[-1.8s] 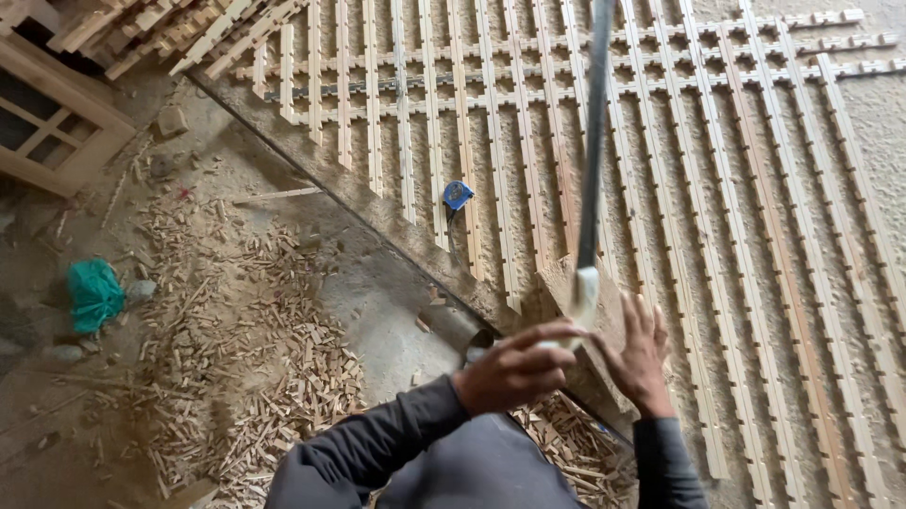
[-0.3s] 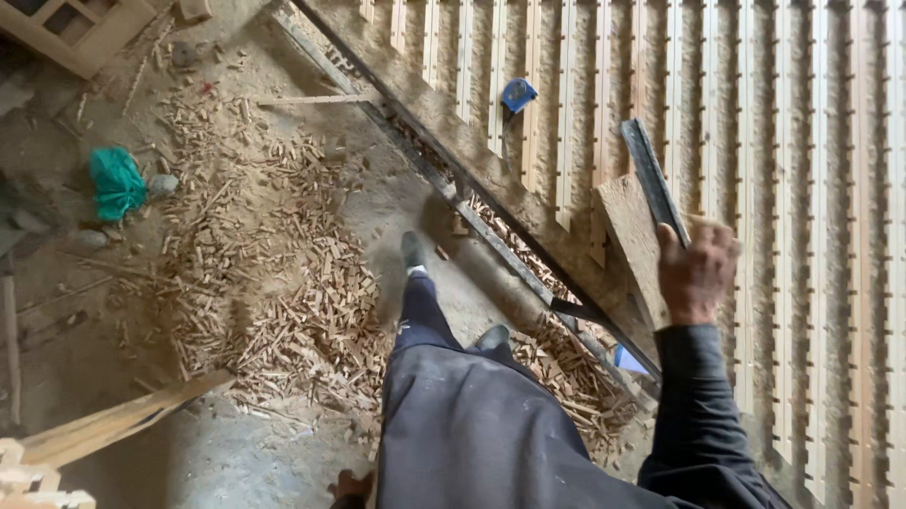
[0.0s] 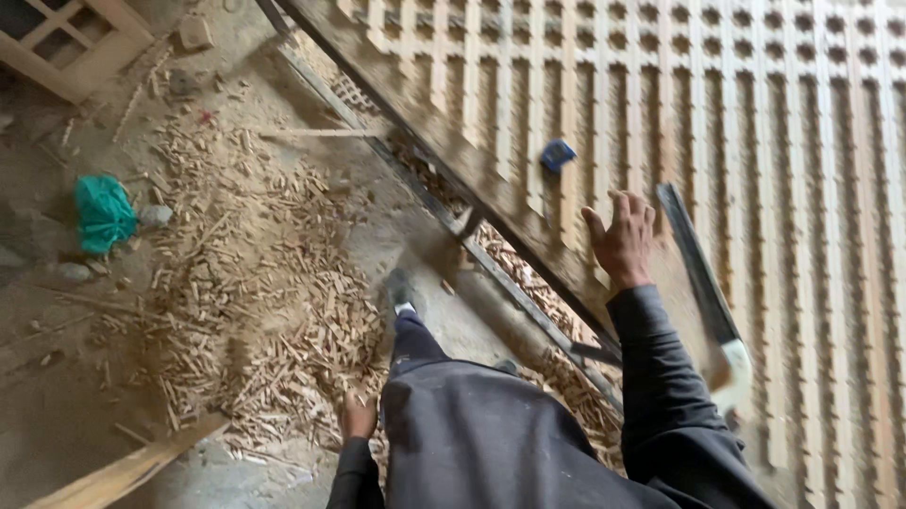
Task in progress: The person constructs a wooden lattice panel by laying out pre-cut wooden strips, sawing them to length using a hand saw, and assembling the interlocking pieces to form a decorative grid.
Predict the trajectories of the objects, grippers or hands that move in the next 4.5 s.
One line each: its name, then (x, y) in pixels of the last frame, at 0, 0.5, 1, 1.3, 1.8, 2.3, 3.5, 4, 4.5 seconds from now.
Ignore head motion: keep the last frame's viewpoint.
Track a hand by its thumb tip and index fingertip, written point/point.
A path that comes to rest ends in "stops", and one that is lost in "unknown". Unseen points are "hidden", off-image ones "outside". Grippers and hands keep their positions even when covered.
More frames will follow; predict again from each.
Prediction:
left hand: (376, 392)/(357, 388) (388, 317)/(392, 318) (296, 313)/(283, 316) (309, 268)/(295, 265) (360, 24)/outside outside outside outside outside
right hand: (586, 212)/(611, 196) (530, 159)/(564, 138) (529, 152)/(559, 128) (526, 150)/(556, 126) (529, 156)/(558, 131) (530, 165)/(560, 136) (525, 168)/(555, 141) stops

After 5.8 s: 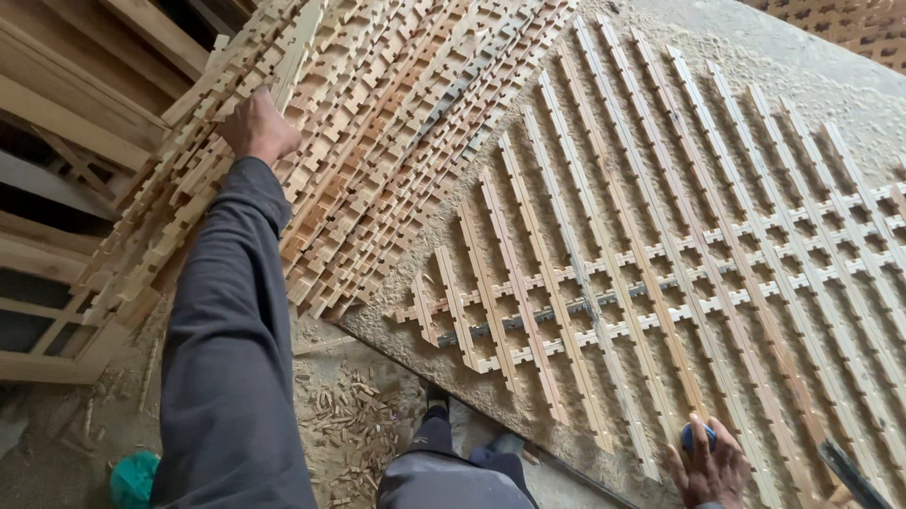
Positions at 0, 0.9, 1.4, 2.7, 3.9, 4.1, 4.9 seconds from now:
small bunch of notched wooden strips: (294, 59) (271, 57) hidden hidden hidden hidden hidden
bundle of notched wooden strips: (446, 163) (446, 163) (446, 163) (463, 142) (463, 145) (460, 159) (322, 140)
left hand: (284, 137)/(267, 96) (293, 101)/(252, 74) (305, 91)/(252, 62) (400, 257)/(387, 232) (400, 270)/(393, 265) (392, 288)/(384, 272) (267, 247)/(254, 232)
right hand: (668, 450)/(695, 419) (673, 453)/(668, 437) (669, 444)/(695, 414) stops

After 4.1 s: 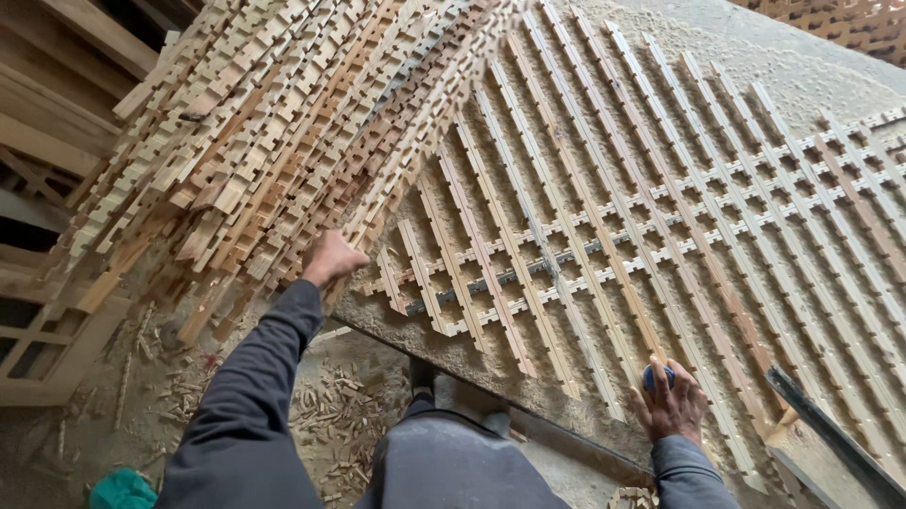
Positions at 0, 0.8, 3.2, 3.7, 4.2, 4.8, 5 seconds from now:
blue tape measure: (658, 376) (658, 377) (680, 382) (671, 380) (667, 378) stops
bundle of notched wooden strips: (416, 134) (274, 116) (195, 33) hidden hidden hidden hidden
single pale notched wooden strip: hidden hidden (432, 82) (432, 82) (455, 82) (454, 77) (423, 65)
left hand: (359, 264)/(350, 250) (227, 222)/(213, 207) (158, 34)/(159, 85) (350, 112)/(340, 104) (408, 186)/(392, 155) (397, 170)/(391, 161) (380, 158)/(373, 149)
right hand: (631, 393)/(654, 361) (631, 392)/(653, 359) (668, 391)/(682, 353) (652, 396)/(668, 359) (646, 393)/(666, 358) stops

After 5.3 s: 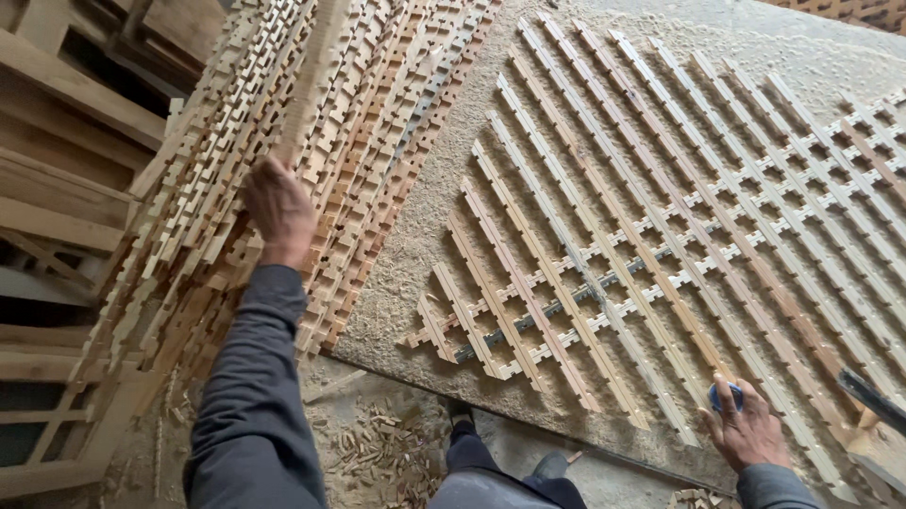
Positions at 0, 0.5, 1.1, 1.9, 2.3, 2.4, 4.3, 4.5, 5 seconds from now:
hand saw with white handle: (873, 402) (873, 402) (873, 402) (873, 402) (861, 410) (864, 410) outside (733, 447) (482, 342)
blue tape measure: (725, 397) (724, 398) (719, 393) outside outside outside (276, 201) stops
flat wooden block: (881, 447) (881, 447) (881, 447) (881, 447) (854, 434) (852, 434) outside (706, 503) (439, 371)
single pale notched wooden strip: (311, 78) (294, 94) hidden hidden hidden hidden hidden hidden hidden
left hand: (288, 169)/(284, 167) (272, 193)/(240, 172) (430, 350)/(407, 318) outside outside outside (556, 471)/(565, 415) outside/(655, 501) (525, 446)/(466, 419)
right hand: (704, 414)/(719, 376) (702, 413)/(716, 373) (703, 412)/(722, 382) outside (892, 489)/outside (893, 491)/outside outside outside/(760, 471) (443, 451)/(472, 368)

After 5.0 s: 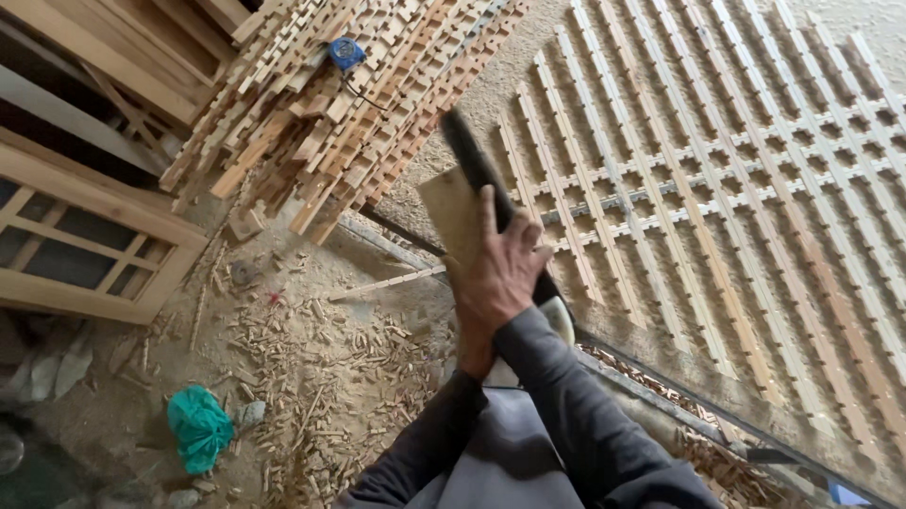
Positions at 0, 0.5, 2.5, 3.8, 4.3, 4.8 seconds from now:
hand saw with white handle: (503, 219) (392, 181) hidden (371, 14) (342, 29) (546, 202)
flat wooden block: (460, 226) (361, 174) hidden (346, 22) (328, 25) (328, 25)
left hand: (523, 291)/(476, 267) (402, 220)/(362, 204) unknown
right hand: (453, 264)/(492, 190) (484, 268)/(509, 215) outside (618, 479)/(622, 492) (593, 499)/(596, 507) (610, 505)/(621, 502)

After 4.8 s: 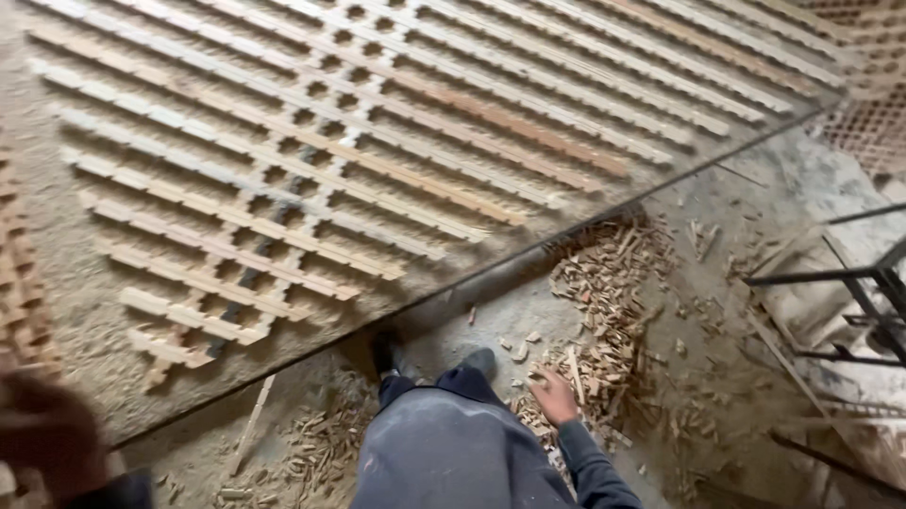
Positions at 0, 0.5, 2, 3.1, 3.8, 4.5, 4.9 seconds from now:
hand saw with white handle: (173, 322) (544, 254) (513, 289) (530, 317) (716, 384) (788, 420) (889, 351)
blue tape measure: outside outside outside outside (563, 401) (685, 350) (787, 274)
left hand: (7, 380)/(30, 412) (499, 360)/(497, 342) outside outside (572, 376)/(566, 397) (689, 343)/(687, 344) (789, 277)/(782, 269)
right hand: (528, 382)/(534, 368) (494, 338)/(482, 315) (472, 371)/(475, 367) (487, 397)/(495, 391) (648, 438)/(644, 431) (711, 436)/(710, 441) (809, 374)/(813, 378)

